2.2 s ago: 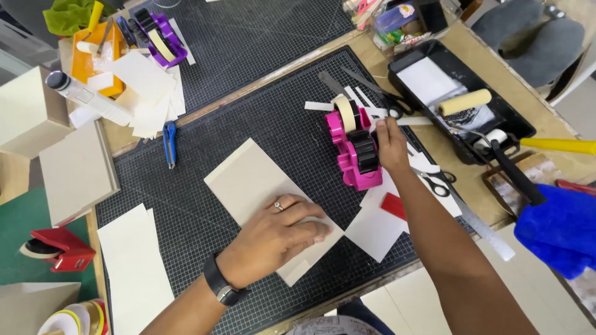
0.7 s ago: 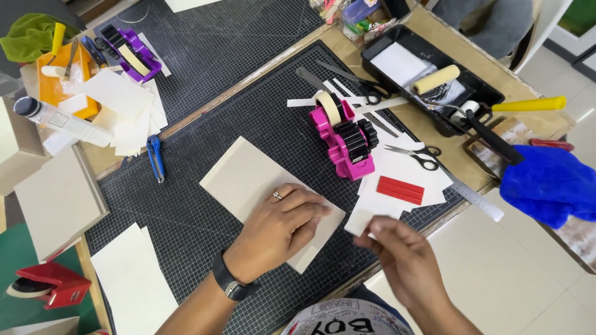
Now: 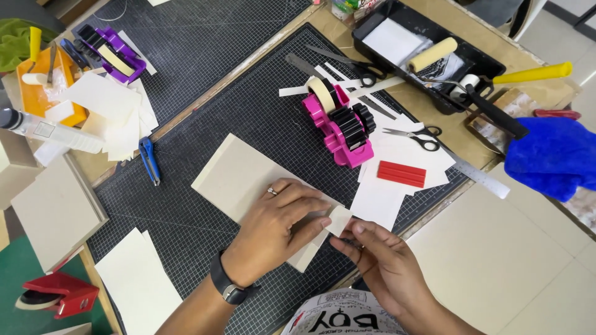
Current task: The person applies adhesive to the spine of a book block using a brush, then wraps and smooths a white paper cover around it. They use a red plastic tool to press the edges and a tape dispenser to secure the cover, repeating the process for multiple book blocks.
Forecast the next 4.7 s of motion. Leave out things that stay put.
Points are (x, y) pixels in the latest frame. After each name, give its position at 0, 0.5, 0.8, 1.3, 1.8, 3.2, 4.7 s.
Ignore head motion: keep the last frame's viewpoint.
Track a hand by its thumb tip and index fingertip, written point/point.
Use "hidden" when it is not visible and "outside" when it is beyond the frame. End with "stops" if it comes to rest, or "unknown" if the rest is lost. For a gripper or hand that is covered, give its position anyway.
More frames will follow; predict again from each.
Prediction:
left hand: (331, 223)/(329, 208) (335, 220)/(330, 208) (339, 210)/(330, 206) (340, 209)/(331, 207) (335, 221)/(330, 210) (337, 228)/(338, 205) (340, 247)/(331, 224)
right hand: (360, 229)/(350, 227) (358, 228)/(348, 225) (358, 228)/(346, 226) (352, 227)/(344, 228) (341, 221)/(338, 225) (344, 215)/(338, 212) (353, 95)/(359, 102)

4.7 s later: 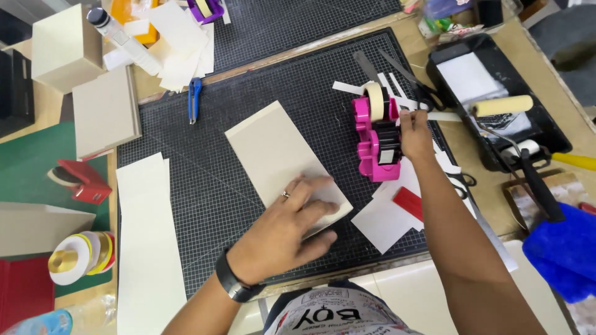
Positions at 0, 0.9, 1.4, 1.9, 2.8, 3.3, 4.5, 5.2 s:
piece of masking tape: (386, 156) (387, 153) (360, 227) (333, 237) (335, 232) stops
left hand: (334, 235)/(335, 212) (309, 211)/(327, 207) (307, 209)/(326, 205) (310, 211)/(327, 204) (310, 217)/(325, 203) (311, 221)/(325, 205) (304, 221)/(326, 206) (304, 222)/(327, 207)
right hand: (405, 110)/(407, 119) (389, 147)/(393, 148) (375, 244)/(365, 236) (343, 257)/(333, 244) (342, 254)/(334, 240) (344, 254)/(335, 239) (340, 245)/(331, 241) (336, 243)/(333, 236)

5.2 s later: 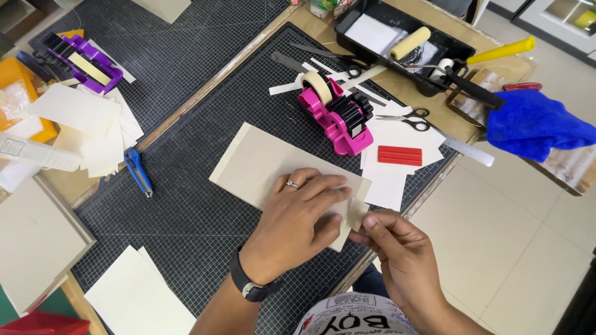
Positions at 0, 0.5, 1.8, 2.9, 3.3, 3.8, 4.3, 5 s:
beige cardboard box: (287, 182) (286, 183) (287, 184) (290, 183) (291, 181) (297, 193) (301, 193) (290, 186)
red plastic squeegee: (399, 155) (399, 155) (399, 155) (399, 155) (399, 155) (397, 157) (404, 147) (363, 205)
left hand: (338, 220)/(349, 194) (338, 217)/(349, 194) (352, 211)/(348, 198) (367, 213)/(351, 195) (362, 213)/(352, 194) (362, 205)/(350, 193) (367, 200)/(350, 191) (354, 221)/(328, 193)
right hand: (371, 223)/(364, 218) (374, 225)/(365, 223) (374, 227)/(365, 224) (362, 214)/(355, 218) (358, 212)/(359, 220) (406, 162)/(411, 145) (413, 156)/(410, 138) (369, 219)/(356, 193)

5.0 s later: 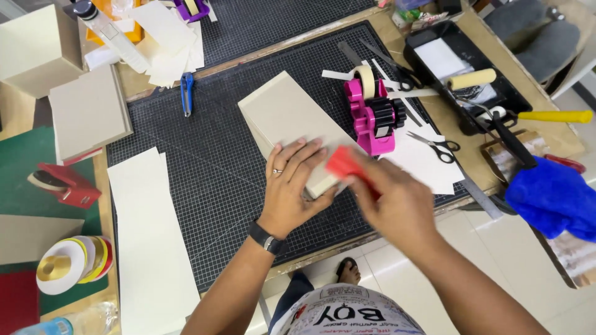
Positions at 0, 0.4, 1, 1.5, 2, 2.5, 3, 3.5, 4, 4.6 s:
beige cardboard box: (298, 133) (299, 135) (297, 143) (298, 139) (299, 138) (299, 139) (300, 139) (304, 148) stops
red plastic squeegee: (348, 167) (391, 141) (347, 188) (342, 192) (344, 188) (372, 158) (390, 155) (394, 180) (369, 190) (363, 181)
left hand: (338, 187)/(326, 152) (337, 188)/(325, 153) (362, 144)/(347, 147) (361, 140)/(341, 150) (361, 139)/(339, 152) (362, 135)/(340, 149) (364, 136)/(341, 150) (358, 177)/(347, 162) (351, 166)/(349, 160) (349, 162)/(351, 158)
right hand: (348, 181)/(346, 155) (392, 155)/(395, 128) (341, 189)/(350, 186) (337, 190)/(338, 188) (340, 189)/(341, 185) (368, 162)/(372, 159) (382, 159)/(386, 154) (389, 183)/(393, 181) (362, 189)/(364, 183) (361, 181)/(363, 176)

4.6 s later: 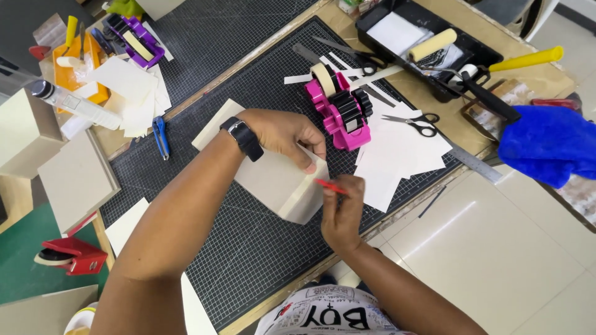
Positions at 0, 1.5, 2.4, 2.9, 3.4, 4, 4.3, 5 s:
beige cardboard box: (267, 167) (261, 169) (259, 169) (259, 165) (245, 160) (247, 180) (250, 179) (253, 179)
red plastic squeegee: (332, 187) (308, 203) (403, 146) (397, 156) stops
left hand: (315, 170)/(319, 164) (312, 170)/(316, 161) (308, 170)/(314, 161) (309, 170)/(321, 159) (302, 196)/(304, 173) (295, 214)/(295, 216) (299, 211)/(296, 214) (233, 148)/(220, 131)
right hand: (332, 187)/(332, 181) (311, 204)/(310, 201) (398, 158)/(416, 143) (365, 160)/(371, 152) (308, 184)/(305, 178) (305, 209)/(300, 201) (302, 209)/(297, 201) (339, 217)/(336, 225)

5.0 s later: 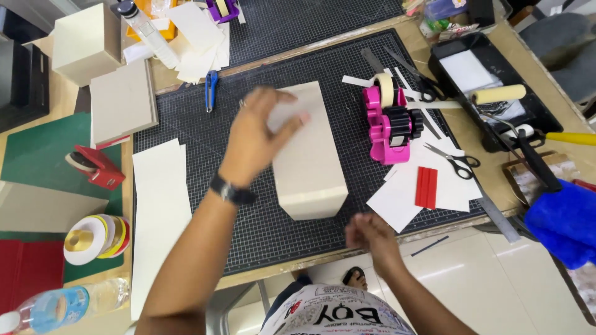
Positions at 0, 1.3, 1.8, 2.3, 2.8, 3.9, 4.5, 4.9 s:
beige cardboard box: (307, 154) (268, 125) (296, 132) (316, 125) (331, 122) (334, 123) (329, 116) (319, 116)
thin dark glue brush: hidden hidden hidden hidden hidden (530, 65) (514, 68) (542, 53)
left hand: (302, 119)/(296, 100) (239, 181)/(224, 116) (276, 121)/(267, 47) (293, 111)/(290, 104) (289, 117)/(290, 101) (306, 110)/(294, 103) (308, 108)/(297, 99) (319, 97)/(301, 80)
right hand: (360, 219)/(353, 226) (336, 179)/(346, 90) (350, 179)/(352, 114) (566, 143)/(567, 144) (549, 157)/(537, 145) (521, 60)/(519, 65) (521, 54)/(518, 62) (557, 38)/(550, 50)

